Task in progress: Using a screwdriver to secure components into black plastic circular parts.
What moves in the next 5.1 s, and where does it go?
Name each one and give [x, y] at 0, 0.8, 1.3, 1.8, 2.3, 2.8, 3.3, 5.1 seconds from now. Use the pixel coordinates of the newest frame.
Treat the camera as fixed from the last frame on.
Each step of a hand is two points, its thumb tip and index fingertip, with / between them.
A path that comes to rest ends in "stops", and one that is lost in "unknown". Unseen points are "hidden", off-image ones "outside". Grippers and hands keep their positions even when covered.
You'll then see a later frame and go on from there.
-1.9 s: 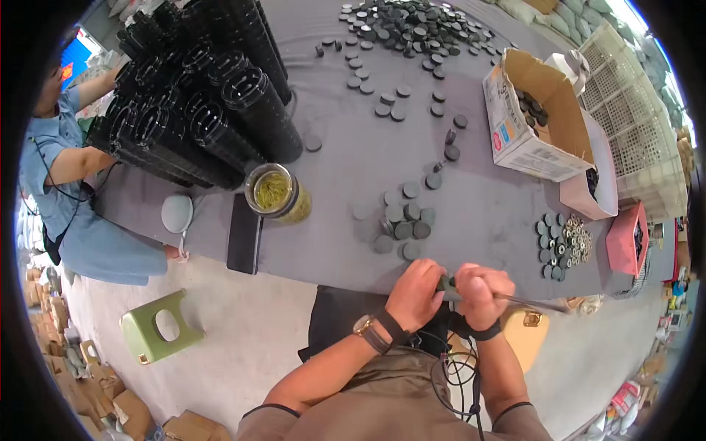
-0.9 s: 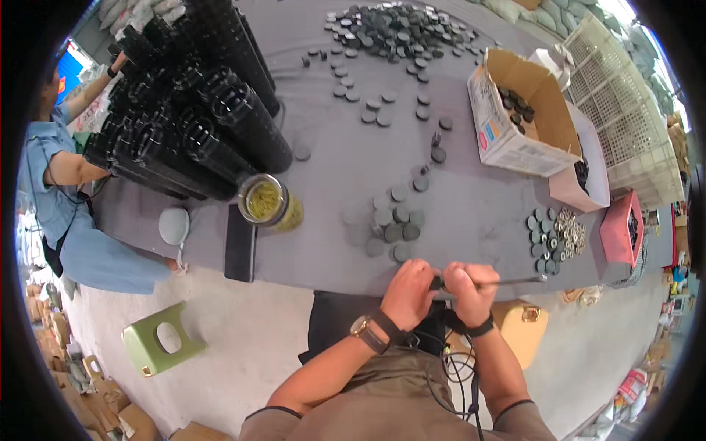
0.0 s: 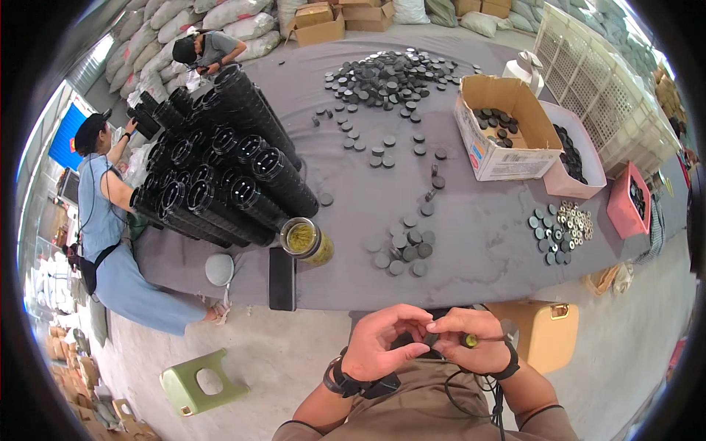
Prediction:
screwdriver with green and black handle: [477, 340] [485, 336] [488, 333] [489, 328] [490, 326] [488, 323] [487, 328] [492, 321]
right hand: [439, 345]/[429, 327] [458, 334]/[442, 324] [458, 333]/[438, 320] [464, 333]/[449, 341] [464, 335]/[450, 341] [463, 332]/[453, 340] [440, 339]/[444, 314] [467, 332]/[459, 340]

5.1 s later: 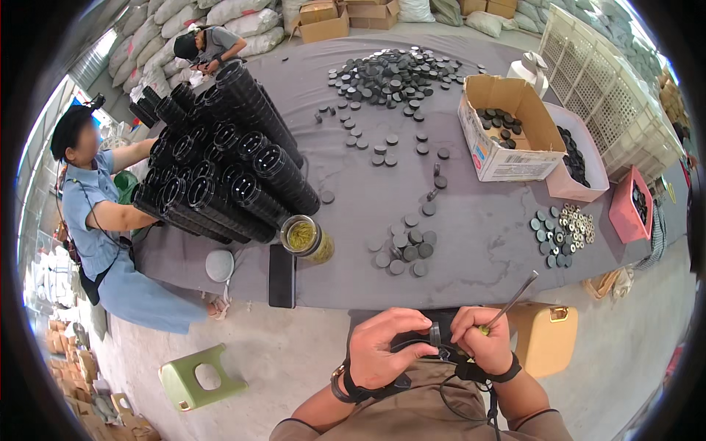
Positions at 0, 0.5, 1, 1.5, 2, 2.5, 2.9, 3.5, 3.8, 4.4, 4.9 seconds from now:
screwdriver with green and black handle: [491, 323] [491, 324] [489, 324] [480, 326] [482, 328] [481, 329] [463, 314] [431, 351] [451, 306] [435, 297] [502, 217]
black round plastic cap: [435, 334] [436, 337] [435, 337] [430, 332] [429, 335] [430, 336] [414, 318] [369, 296] [414, 318] [425, 320] hidden
left hand: [434, 349]/[427, 322] [434, 352]/[428, 327] [435, 352]/[427, 326] [428, 346]/[423, 320] [426, 349]/[424, 323] [427, 352]/[422, 325] [413, 332]/[409, 308] [356, 301]/[372, 281] [410, 325]/[413, 307] [419, 325]/[421, 317] [414, 314]/[413, 304]
right hand: [465, 333]/[457, 341] [466, 338]/[456, 344] [464, 339]/[457, 346] [449, 337]/[445, 322] [463, 341]/[454, 348] [461, 342]/[452, 350] [452, 345]/[445, 326] [451, 373]/[432, 344] [437, 343]/[442, 321] [436, 322]/[438, 310] [491, 233]/[486, 214]

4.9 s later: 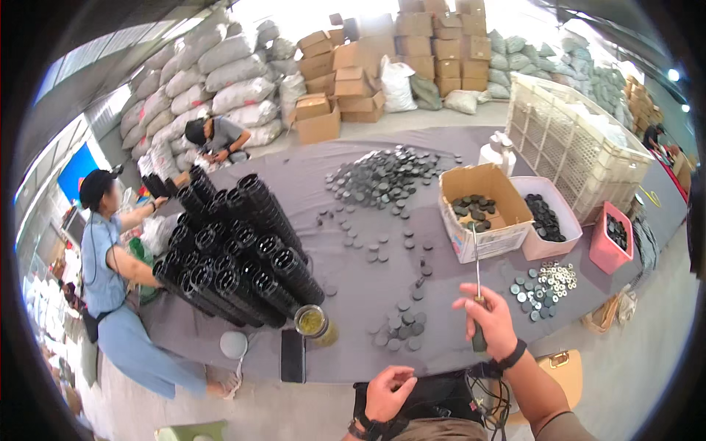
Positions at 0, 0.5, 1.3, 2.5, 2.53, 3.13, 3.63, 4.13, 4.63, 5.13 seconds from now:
screwdriver with green and black handle: [479, 289] [486, 349] [456, 368] [452, 371] [452, 371] [449, 371] [455, 365] [449, 371] [446, 369] [440, 403]
black round plastic cap: [381, 338] [381, 334] [407, 374] [416, 383] [416, 382] [416, 382] [419, 382] [420, 382] [402, 371] [371, 362]
left hand: [413, 380]/[412, 372] [390, 347]/[387, 333] [406, 387]/[405, 366] [415, 400]/[414, 378] [415, 400]/[414, 378] [417, 402]/[413, 379] [418, 400]/[418, 379] [420, 400]/[418, 379] [405, 385]/[402, 367] [367, 365]/[379, 355]
right hand: [470, 303]/[465, 289] [476, 363]/[472, 351] [444, 387]/[439, 377] [442, 392]/[434, 385] [442, 392]/[433, 383] [441, 388]/[436, 387] [438, 391]/[433, 375] [432, 399]/[428, 378] [441, 393]/[438, 378] [451, 420]/[435, 404]

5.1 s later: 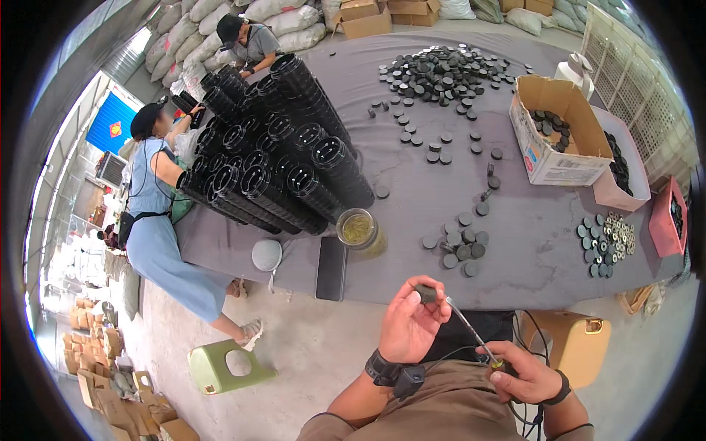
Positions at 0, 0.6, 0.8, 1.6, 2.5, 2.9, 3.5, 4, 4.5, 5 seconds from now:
screwdriver with green and black handle: [488, 353] [507, 326] [506, 311] [508, 280] [461, 306] [470, 300] [482, 292] [494, 291] [490, 297] [495, 300]
black round plastic cap: [425, 293] [464, 325] [476, 331] [470, 292] hidden hidden [463, 298] stops
left hand: [416, 294]/[431, 281] [461, 326]/[468, 323] [477, 331]/[477, 331] [470, 300]/[465, 281] [461, 304]/[457, 300] [454, 307]/[450, 301] [470, 306]/[468, 293] [472, 303]/[470, 290] [469, 303]/[468, 284] [469, 301]/[467, 285]
right hand: [494, 377]/[481, 352] [500, 343]/[500, 340] [490, 335]/[496, 327] [504, 274]/[495, 283] [473, 305]/[473, 294] [478, 299]/[474, 289] [485, 296]/[481, 289] [488, 295]/[485, 288] stops

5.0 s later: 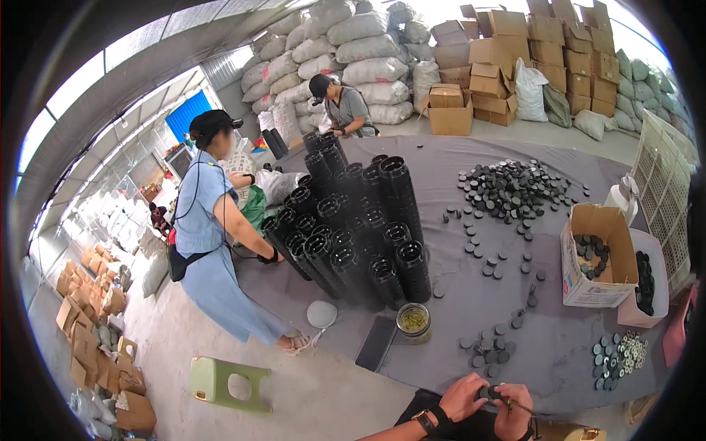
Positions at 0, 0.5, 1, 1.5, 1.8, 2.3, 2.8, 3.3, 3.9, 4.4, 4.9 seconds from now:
screwdriver with green and black handle: [506, 400] [500, 400] [505, 396] [504, 397] [515, 393] [517, 397] [534, 400] [525, 410] [523, 404] [603, 316] [546, 395]
black round plastic cap: [483, 392] [483, 394] [484, 393] [482, 392] [488, 392] [489, 396] [496, 404] [492, 419] [496, 410] hidden hidden
left hand: [484, 399]/[487, 385] [482, 402]/[489, 384] [483, 400]/[489, 387] [481, 399]/[485, 384] [490, 399]/[492, 388] [488, 400]/[491, 386] [489, 412]/[497, 390] [483, 428]/[494, 408] [487, 420]/[495, 400] [487, 397]/[489, 391] [480, 374]/[479, 360]
right hand: [500, 399]/[501, 393] [495, 401]/[494, 395] [503, 399]/[499, 394] [495, 399]/[493, 393] [501, 395]/[499, 392] [506, 398]/[508, 395] [512, 409]/[515, 396] [508, 424]/[503, 417] [499, 419]/[501, 402] [586, 316]/[584, 308] [528, 402]/[531, 397]

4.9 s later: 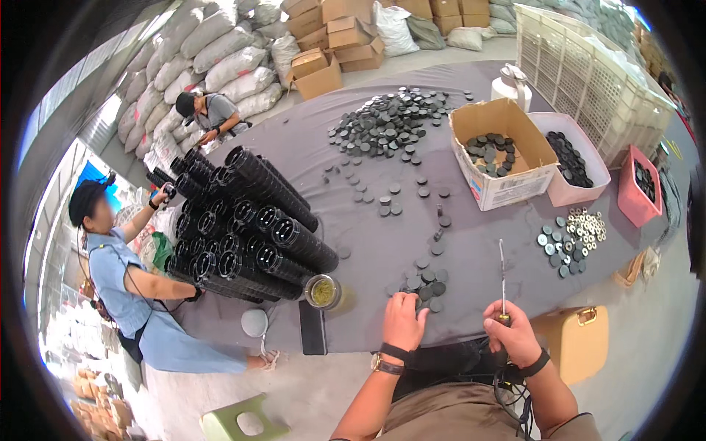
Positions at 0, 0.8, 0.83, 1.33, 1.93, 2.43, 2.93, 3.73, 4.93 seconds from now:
screwdriver with green and black handle: [504, 309] [472, 334] [468, 334] [452, 367] [447, 382] [438, 390] [439, 378] [442, 389] [444, 379]
black round plastic cap: [410, 300] [435, 347] [432, 345] [390, 322] [376, 330] [372, 336] [377, 331] stops
left hand: [426, 311]/[417, 299] [431, 360]/[427, 335] [430, 358]/[426, 334] [378, 325]/[395, 312] [374, 338]/[381, 314] [375, 345]/[378, 321] [365, 331]/[382, 319] [357, 331]/[382, 321] [365, 323]/[385, 316]
right hand: [487, 323]/[488, 316] [459, 361]/[452, 338] [459, 363]/[453, 337] [463, 386]/[444, 367] [463, 392]/[435, 393] [452, 401]/[427, 400] [451, 399]/[439, 377] [459, 394]/[431, 398] [452, 394]/[443, 383]

